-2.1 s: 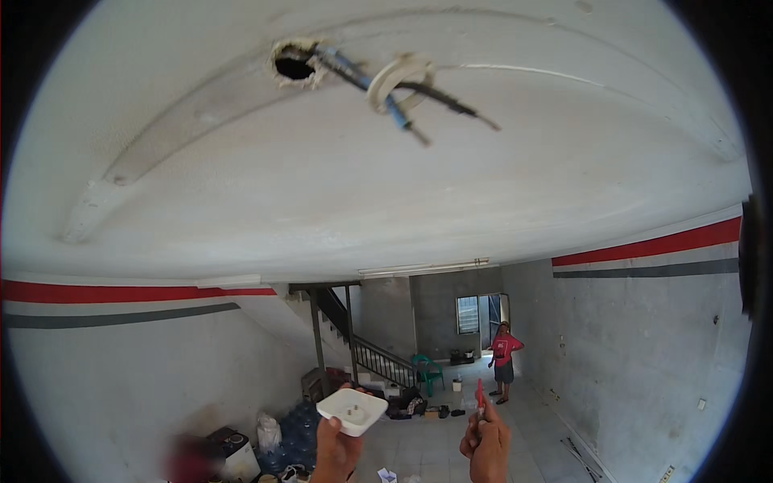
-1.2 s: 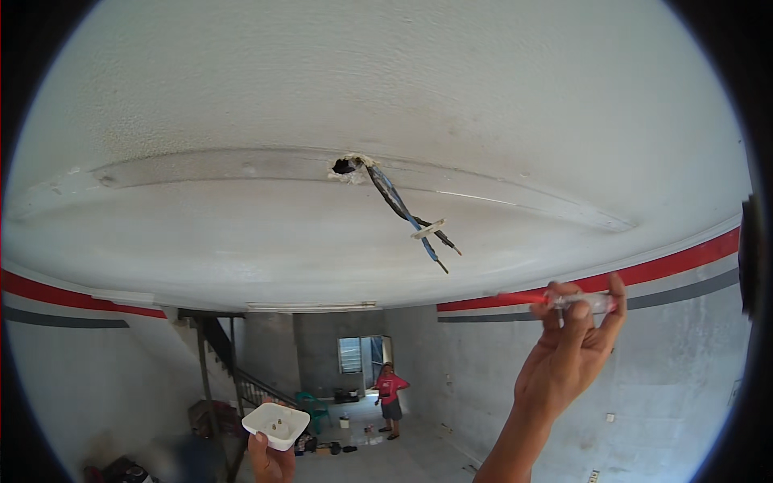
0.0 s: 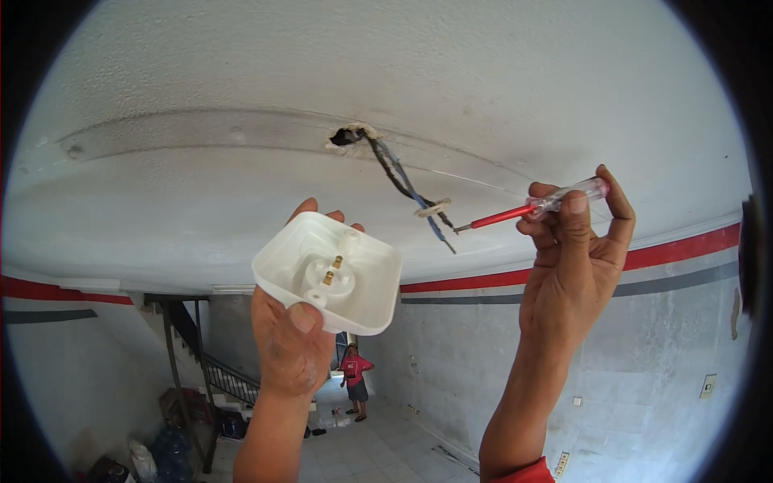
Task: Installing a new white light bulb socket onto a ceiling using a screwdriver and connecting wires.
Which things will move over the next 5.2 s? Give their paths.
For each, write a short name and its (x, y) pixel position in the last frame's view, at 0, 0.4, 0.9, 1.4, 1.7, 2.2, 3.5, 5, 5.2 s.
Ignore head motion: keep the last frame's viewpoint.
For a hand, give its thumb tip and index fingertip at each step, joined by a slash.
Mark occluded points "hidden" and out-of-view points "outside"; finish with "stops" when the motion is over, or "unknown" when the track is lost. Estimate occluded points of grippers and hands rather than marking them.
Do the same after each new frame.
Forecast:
white square light bulb socket: (329, 274) (355, 270) (330, 276) (346, 282) (351, 282) (359, 281) (336, 298) (405, 420) (409, 421)
red tester screwdriver with clear handle: (535, 206) (543, 208) (553, 223) (543, 211) (544, 207) (553, 212) (565, 245) (455, 392) (458, 392)
left hand: (313, 314)/(308, 213) (345, 308)/(324, 207) (306, 323)/(302, 207) (322, 343)/(317, 207) unknown
right hand: (578, 191)/(595, 171) (593, 198)/(602, 169) (615, 214)/(613, 166) (601, 200)/(596, 160) (601, 199)/(598, 158) (611, 204)/(610, 164) (618, 244)/(624, 190) (472, 381)/(493, 355) (477, 382)/(496, 357)

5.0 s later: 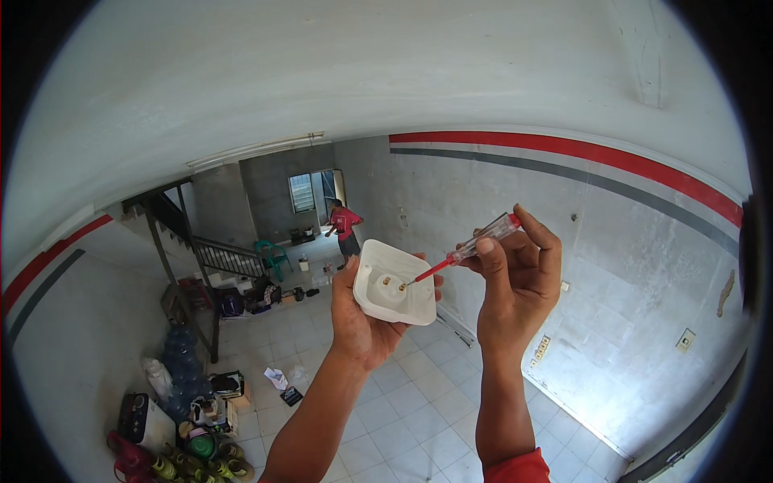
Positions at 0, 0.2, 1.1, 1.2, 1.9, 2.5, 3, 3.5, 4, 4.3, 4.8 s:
white square light bulb socket: (394, 284) (400, 285) (413, 289) (413, 289) (406, 272) stops
red tester screwdriver with clear handle: (463, 252) (465, 253) (477, 263) (478, 261) (449, 220) (434, 214) (435, 220) (428, 219) (447, 205) (457, 217) (429, 222)
left hand: (342, 255)/(417, 252) (352, 256)/(420, 251) (388, 266)/(419, 255) (386, 260)/(422, 255) (361, 243)/(432, 246) (352, 244)/(424, 241) (354, 251)/(421, 245) (354, 254)/(420, 246) (347, 259)/(414, 246) (345, 259)/(415, 236) (338, 259)/(413, 239)
right hand: (487, 241)/(515, 208) (492, 242)/(517, 211) (499, 248)/(527, 222) (502, 245)/(525, 221) (461, 205)/(474, 163) (443, 197)/(452, 152) (446, 202)/(450, 155) (428, 206)/(436, 156) (456, 189)/(467, 145) (476, 199)/(492, 157) (441, 203)/(456, 161)

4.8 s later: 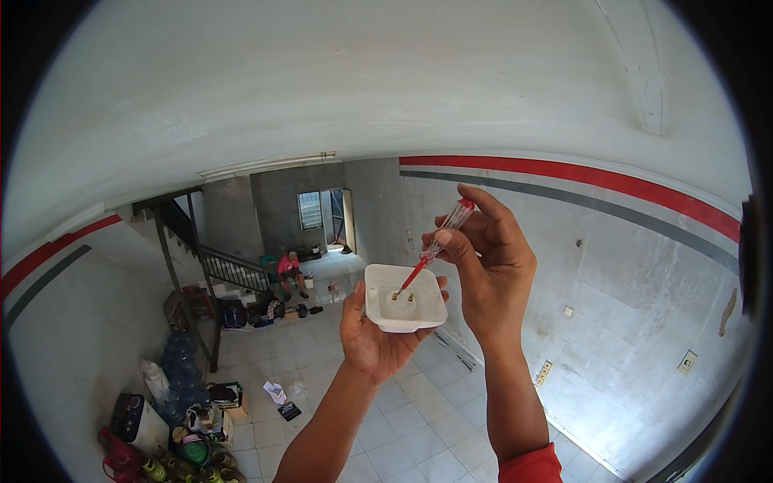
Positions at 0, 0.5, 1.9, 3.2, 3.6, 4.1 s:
white square light bulb socket: (405, 298) (409, 299) (397, 295) (310, 245) (226, 211) (201, 206)
red tester screwdriver with clear handle: (432, 250) (435, 250) (398, 236) (569, 180) (679, 140) (620, 84)
small white plastic ring: hidden hidden hidden (494, 52) (494, 52) (480, 72)
left hand: (344, 281)/(417, 264) (350, 281)/(419, 264) (351, 276)/(399, 259) (259, 265)/(303, 201) (147, 268)/(200, 140) (128, 263)/(184, 134)
right hand: (444, 233)/(461, 192) (443, 235)/(460, 191) (400, 220)/(402, 172) (560, 153)/(562, 132) (606, 45)/(607, 18) (558, 36)/outside

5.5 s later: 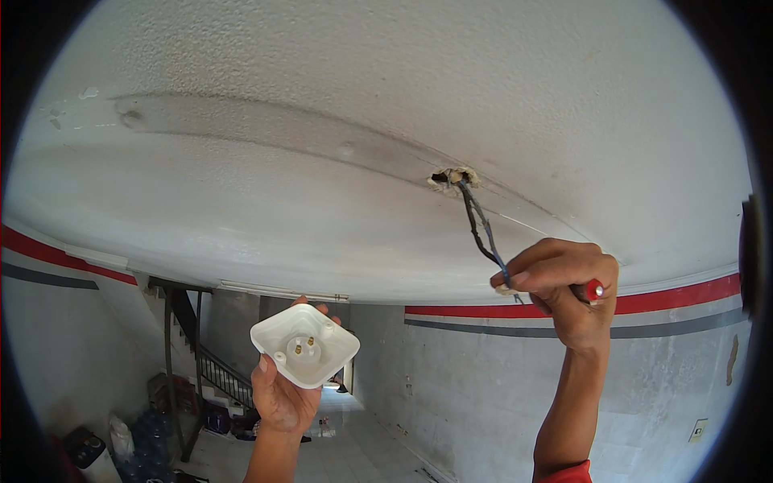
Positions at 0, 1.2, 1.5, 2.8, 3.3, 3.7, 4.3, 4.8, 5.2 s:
white square light bulb socket: (304, 345) (296, 356) (302, 360) (315, 368) (315, 358) (328, 347) (306, 312) (338, 291) (347, 298)
red tester screwdriver with clear handle: (588, 291) (539, 317) (528, 305) hidden (580, 283) (574, 278) (450, 296) (430, 295) (424, 289)
small white plastic ring: (508, 289) (494, 311) (486, 296) (510, 275) hidden hidden hidden hidden hidden
blue and black electrical wires: (486, 242) (514, 244) (514, 244) (514, 244) (511, 246) (508, 246) (387, 260) (380, 274) (376, 277)
left hand: (256, 354)/(300, 303) (256, 362)/(291, 319) (258, 366)/(296, 320) (267, 375)/(307, 331) (269, 369)/(308, 311) (283, 362)/(324, 292) (238, 330)/(303, 255) (353, 352)/(279, 237) (384, 359)/(273, 252)
right hand: (531, 289)/(517, 279) (498, 308)/(493, 300) (490, 289)/(483, 288) (518, 274)/(515, 265) (543, 237)/(505, 226) (510, 275)/(492, 248) (424, 272)/(405, 252) (438, 289)/(396, 265) (430, 291)/(395, 267)

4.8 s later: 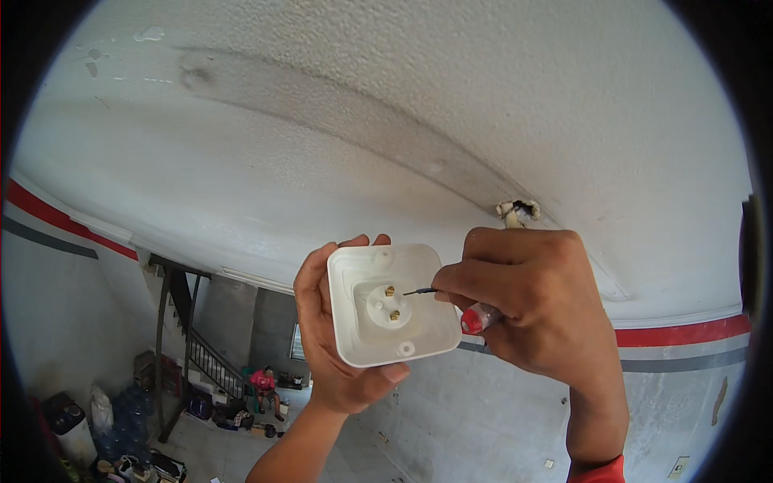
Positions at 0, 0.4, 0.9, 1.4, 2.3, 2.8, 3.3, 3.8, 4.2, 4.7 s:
white square light bulb socket: (393, 305) (402, 314) (403, 313) (417, 323) (372, 307) (350, 298) (335, 299) (339, 299) (338, 300) (354, 300)
red tester screwdriver with clear handle: (482, 318) (476, 311) (475, 310) (493, 312) (494, 311) (495, 307) (617, 286) (579, 318) (599, 297) (502, 349)
blue and black electrical wires: (429, 291) (424, 294) (422, 293) (437, 299) (437, 287) (433, 280) (499, 270) (496, 271) (502, 270) (447, 299)
left hand: (409, 370)/(326, 239) (433, 378)/(323, 255) (434, 382)/(331, 247) (443, 388)/(364, 253) (319, 284)/(383, 282) (303, 282)/(361, 280) (285, 282)/(348, 282) (287, 281)/(350, 279) (287, 282)/(350, 282) (298, 278)/(365, 279)
right hand: (487, 313)/(456, 286) (479, 313)/(453, 287) (476, 314)/(446, 284) (482, 312)/(456, 290) (481, 291)/(457, 278) (477, 285)/(460, 274) (533, 264)/(527, 244) (518, 282)/(505, 264) (548, 253)/(538, 234) (475, 294)/(467, 284)

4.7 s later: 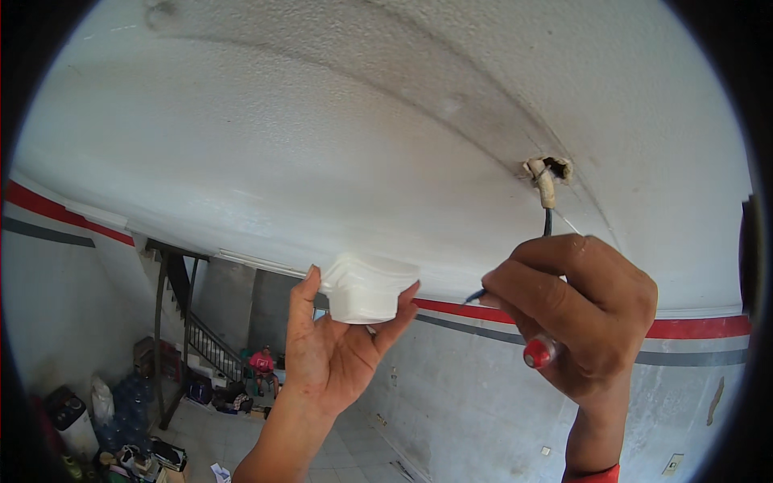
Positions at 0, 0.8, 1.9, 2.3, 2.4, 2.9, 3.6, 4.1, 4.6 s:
white square light bulb socket: (367, 290) (336, 272) (369, 284) (400, 292) (402, 293) (416, 297) (433, 307) (429, 312) (436, 351)
red tester screwdriver with clear handle: (542, 351) (518, 291) (479, 303) (468, 296) (471, 297) (497, 294) (512, 302) (602, 278) (520, 286)
blue and black electrical wires: (481, 293) (457, 233) (430, 264) (429, 270) (431, 274) (439, 276) (452, 283) (545, 270) (545, 270)
left hand: (305, 266)/(378, 266) (297, 271)/(358, 263) (369, 349)/(336, 216) (426, 364)/(344, 226) (430, 367)/(346, 229) (443, 368)/(366, 241) (453, 372)/(396, 258) (449, 381)/(382, 242) (431, 408)/(416, 277)
right hand: (513, 288)/(508, 279) (494, 252)/(490, 239) (478, 286)/(460, 262) (481, 293)/(456, 269) (480, 294)/(454, 269) (479, 293)/(458, 265) (494, 297)/(468, 272) (586, 277)/(575, 209) (537, 274)/(596, 187)

